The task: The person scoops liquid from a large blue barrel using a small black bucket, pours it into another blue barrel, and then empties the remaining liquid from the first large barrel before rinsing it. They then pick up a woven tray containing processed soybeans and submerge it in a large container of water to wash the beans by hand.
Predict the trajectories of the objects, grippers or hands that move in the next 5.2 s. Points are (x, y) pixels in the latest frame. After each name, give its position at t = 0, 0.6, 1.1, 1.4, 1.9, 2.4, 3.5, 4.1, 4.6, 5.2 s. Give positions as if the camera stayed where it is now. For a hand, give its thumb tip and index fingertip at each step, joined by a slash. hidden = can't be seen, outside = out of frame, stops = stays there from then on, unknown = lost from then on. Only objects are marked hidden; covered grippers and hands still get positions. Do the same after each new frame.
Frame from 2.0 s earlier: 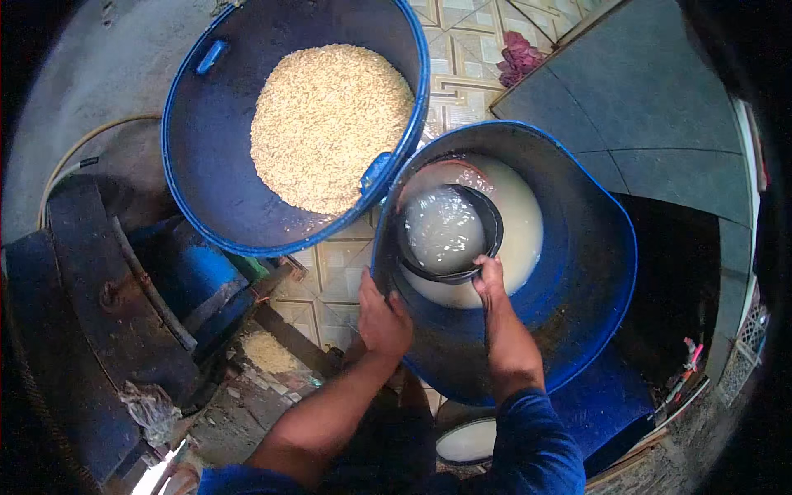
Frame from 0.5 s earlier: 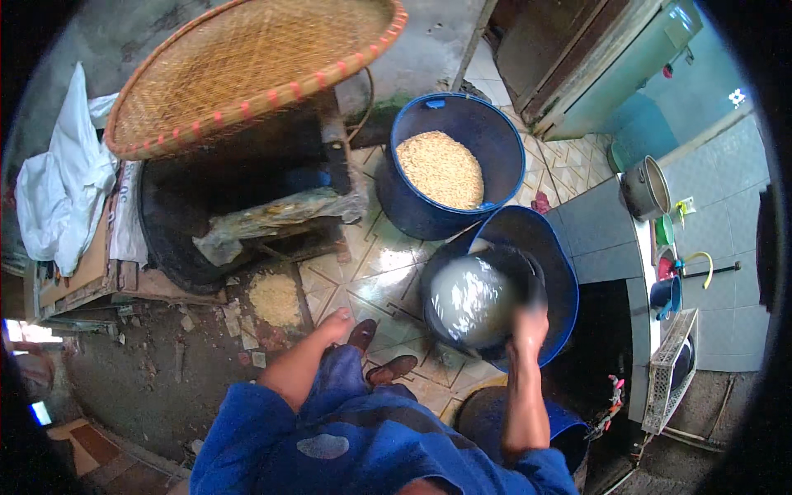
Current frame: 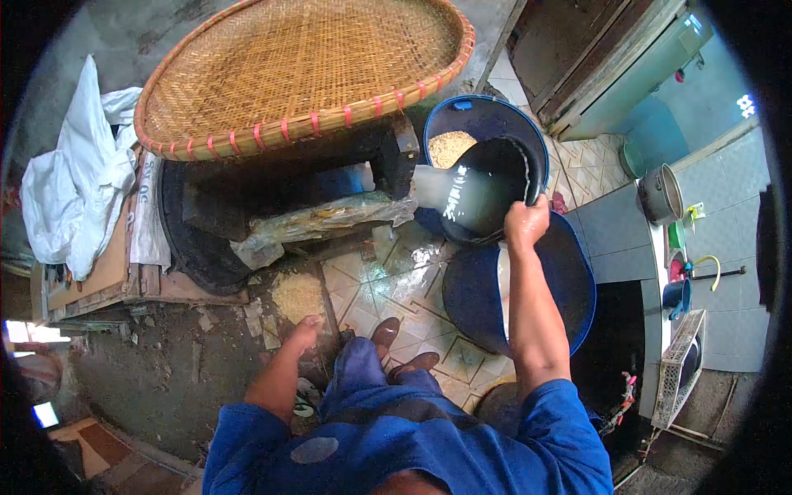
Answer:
small black bucket: (493, 191) (503, 248) (493, 203) (492, 130) (568, 230) (553, 306) (501, 280) (498, 283) (549, 307) (502, 249)
large blue barrel with warped rim: (520, 287) (520, 287) (520, 287) (520, 287) (520, 287) (562, 278) (553, 248) (565, 248) (565, 251) (525, 266)
left hand: (322, 324)/(317, 319) (327, 327)/(325, 321) (337, 329)/(333, 324) (332, 329)/(329, 323) (411, 311)/(404, 305) (494, 264)/(471, 252) (477, 265)/(471, 260) (476, 263)/(471, 257) (483, 264)/(474, 254) (394, 315)/(390, 317)
right hand: (524, 204)/(529, 198) (537, 266)/(543, 267) (504, 210)/(510, 205) (484, 159)/(487, 152) (578, 266)/(584, 266) (567, 325)/(572, 324) (497, 285)/(501, 284) (514, 303)/(516, 299) (570, 336)/(575, 328) (537, 264)/(543, 264)

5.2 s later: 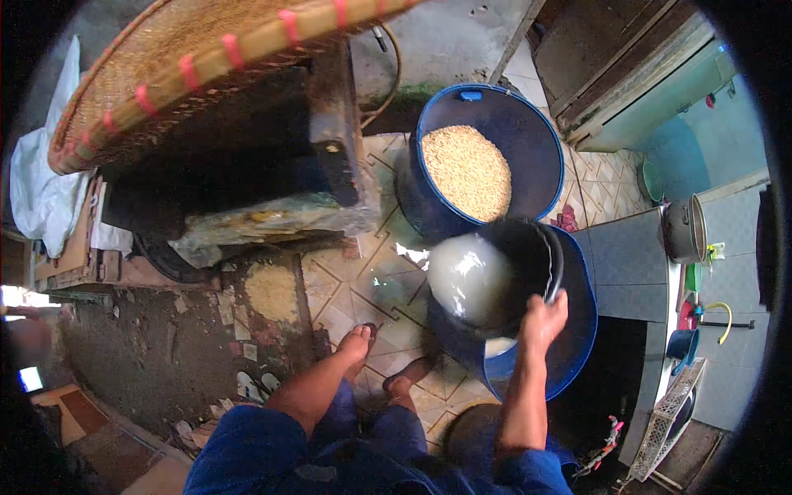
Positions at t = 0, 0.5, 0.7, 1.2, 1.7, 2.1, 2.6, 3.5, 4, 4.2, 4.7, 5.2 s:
small black bucket: (497, 275) (489, 122) (487, 89) (540, 194) (566, 342) (521, 316) (502, 301) (527, 308) (557, 282) (536, 257) (414, 257) (391, 264)
large blue barrel with warped rim: (526, 316) (526, 316) (526, 316) (526, 316) (572, 298) (573, 287) (559, 273) (551, 290) (521, 312) (520, 333) (521, 312) (521, 312)
left hand: (368, 326)/(364, 327) (341, 345)/(342, 344) (354, 352)/(354, 351) (419, 343)/(414, 339) (491, 287)/(465, 277) (473, 287)/(463, 280) (470, 288)/(464, 282) (470, 288)/(464, 281) (477, 292)/(470, 282) (491, 311)/(477, 295) (429, 394)/(424, 387) (425, 417)/(429, 409)
right hand: (537, 300)/(545, 301) (486, 138)/(494, 129) (479, 124)/(484, 117) (568, 252)/(574, 250) (576, 378)/(583, 374) (535, 331)/(541, 329) (497, 306)/(500, 303) (548, 338)/(553, 327) (596, 315)/(603, 296) (580, 289)/(588, 265) (451, 256)/(452, 251) (409, 266)/(413, 258)

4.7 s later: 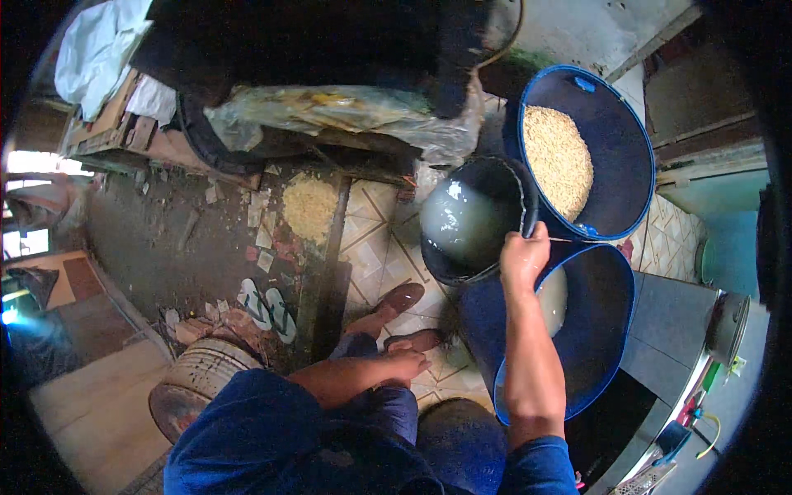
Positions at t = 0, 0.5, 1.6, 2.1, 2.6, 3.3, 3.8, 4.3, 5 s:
small black bucket: (478, 220) (449, 219) (529, 215) (617, 332) (540, 309) (517, 302) (515, 293) (567, 377) (376, 432)
large blue barrel with warped rim: (554, 332) (554, 332) (554, 332) (554, 332) (569, 324) (569, 319) (566, 326) (563, 334) (556, 335)
left hand: (426, 372)/(424, 362) (412, 395)/(420, 387) (434, 388)/(422, 386) (537, 279)/(523, 252) (534, 263)/(531, 253) (528, 259)/(520, 255) (525, 252)/(515, 246) (526, 251)/(516, 239) (539, 241)/(523, 218)
right hand: (517, 236)/(520, 231) (468, 228)/(476, 222) (537, 283)/(542, 287) (606, 389)/(618, 388) (544, 323)/(549, 323) (505, 293)/(509, 295) (514, 322)/(519, 317) (543, 420)/(554, 417) (331, 444)/(337, 451)

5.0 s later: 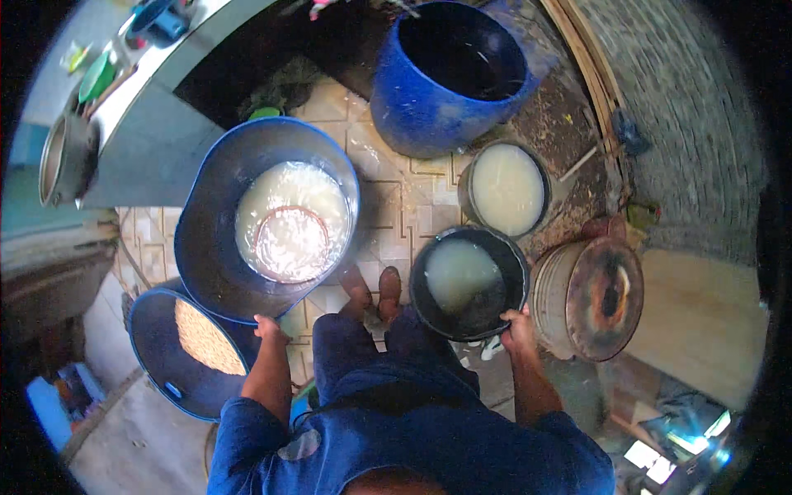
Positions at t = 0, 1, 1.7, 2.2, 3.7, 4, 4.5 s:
small black bucket: (469, 283) (494, 306) (510, 299) (491, 278) (267, 205) (278, 227) (290, 225)
left hand: (255, 314)/(261, 328) (242, 309)/(240, 319) (263, 302)/(270, 307) (266, 320)/(276, 323) (263, 309)/(270, 314) (263, 315)/(266, 317) (266, 316)/(265, 320)
right hand: (505, 314)/(510, 292) (506, 332)/(510, 326) (535, 307)/(534, 305) (499, 270)/(505, 267) (301, 202)/(309, 192) (287, 227)/(288, 217) (290, 246)/(291, 236)

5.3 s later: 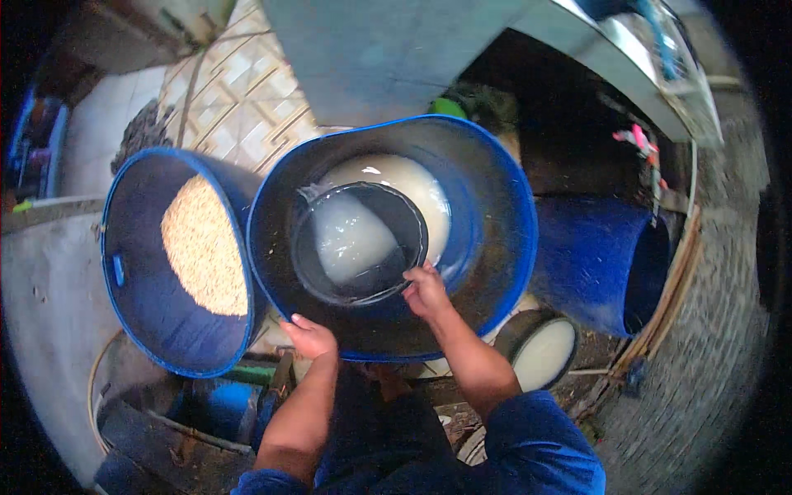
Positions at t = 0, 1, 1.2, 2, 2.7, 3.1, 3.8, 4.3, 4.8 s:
small black bucket: (359, 243) (488, 415) (477, 405) (517, 391) (511, 410) (557, 391) (599, 357) (385, 237) (367, 221)
left hand: (294, 315)/(286, 318) (286, 318)/(267, 308) (275, 319)/(265, 304) (272, 339)/(277, 340) (305, 351)/(306, 344) (299, 359)/(298, 351) (288, 299)/(274, 298) (290, 292)/(291, 293) (293, 304)/(291, 301)
right hand: (405, 273)/(405, 255) (490, 438)/(494, 431) (492, 409)/(492, 410) (527, 400)/(526, 402) (518, 409)/(526, 410) (552, 397)/(560, 397) (600, 402)/(609, 400) (420, 250)/(430, 247) (370, 229)/(377, 221)

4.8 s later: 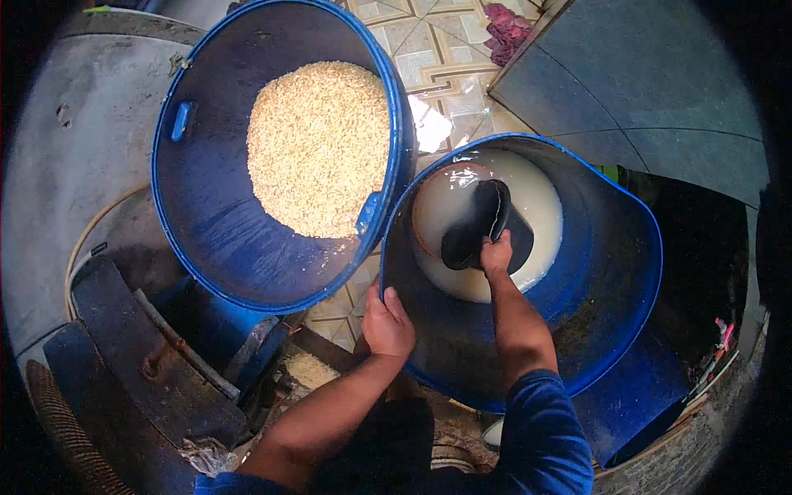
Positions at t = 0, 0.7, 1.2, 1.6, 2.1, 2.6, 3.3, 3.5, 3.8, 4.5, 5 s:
small black bucket: (488, 228) (450, 221) (505, 275) (548, 434) (506, 448) (527, 415) (539, 472) outside outside outside (709, 421)
large blue barrel with warped rim: (520, 270) (511, 270) (518, 277) (525, 268) (527, 270) (524, 267) (524, 265) (523, 260) (520, 251) (530, 254) (521, 252)
left hand: (387, 289)/(383, 280) (381, 288)/(378, 282) (383, 270)/(374, 267) (379, 250)/(367, 244) (376, 244)/(366, 240) (366, 243)/(351, 238) (375, 244)/(363, 238) (380, 238)/(370, 231) (389, 228)/(369, 220) (377, 204)/(381, 214) (310, 318)/(318, 310)
right hand: (486, 238)/(496, 235) (465, 237)/(469, 232) (531, 345)/(542, 320) outside/(555, 473) (504, 474)/(504, 476) (540, 423)/(538, 424) (521, 491)/outside outside outside outside (693, 436)/(692, 437)

